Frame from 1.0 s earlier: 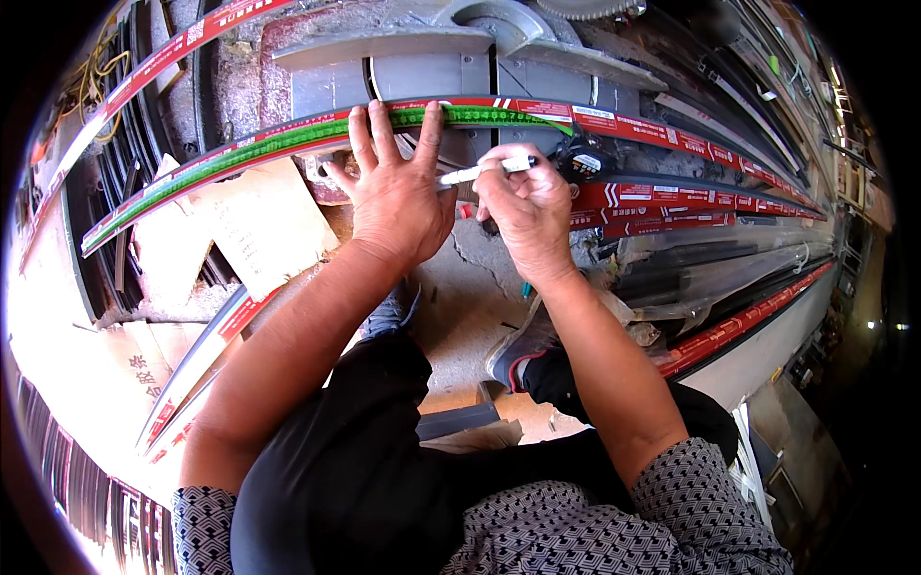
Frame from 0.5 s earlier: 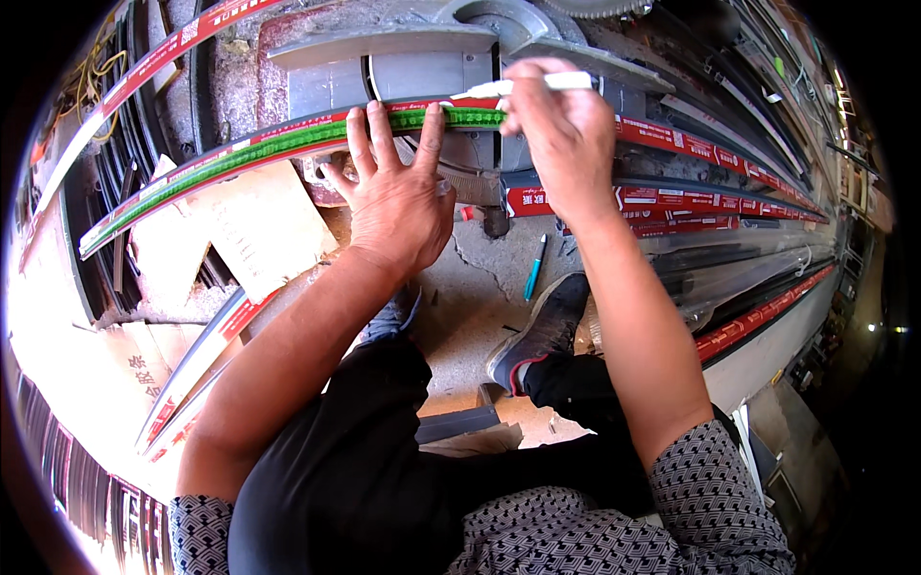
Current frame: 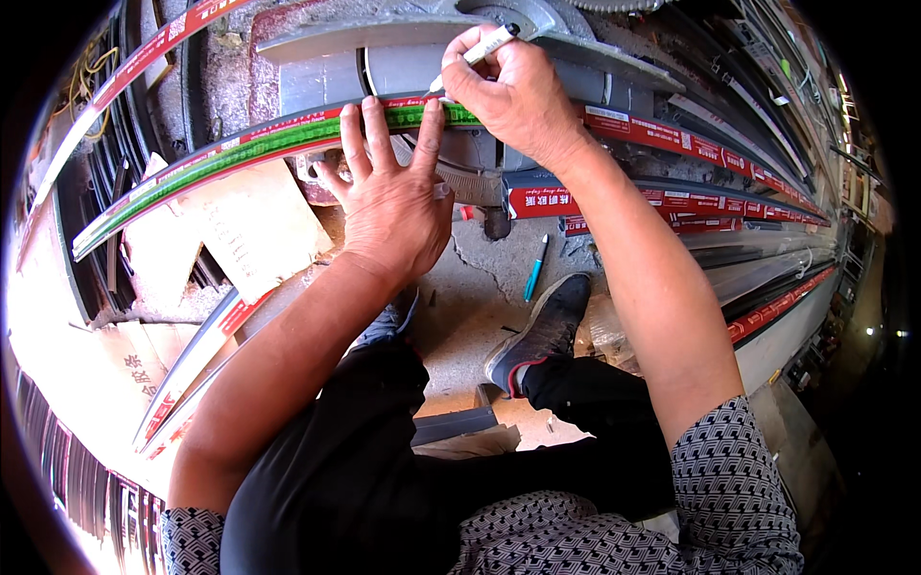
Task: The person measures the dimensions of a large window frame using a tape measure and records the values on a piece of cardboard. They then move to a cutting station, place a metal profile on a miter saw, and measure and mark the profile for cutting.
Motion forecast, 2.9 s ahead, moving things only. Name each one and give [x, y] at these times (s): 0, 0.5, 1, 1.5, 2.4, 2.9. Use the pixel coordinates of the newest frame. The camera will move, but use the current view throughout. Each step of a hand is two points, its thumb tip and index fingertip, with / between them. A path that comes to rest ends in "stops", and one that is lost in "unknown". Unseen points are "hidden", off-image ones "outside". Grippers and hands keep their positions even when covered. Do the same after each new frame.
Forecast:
white marker pen: [473, 56] [475, 60] [476, 61] [476, 62] [475, 60] [546, 104]
right hand: [444, 67]/[448, 67] [444, 72]/[449, 69] [448, 72]/[450, 73] [447, 74]/[449, 74] [449, 70]/[452, 69] [519, 99]/[518, 98]

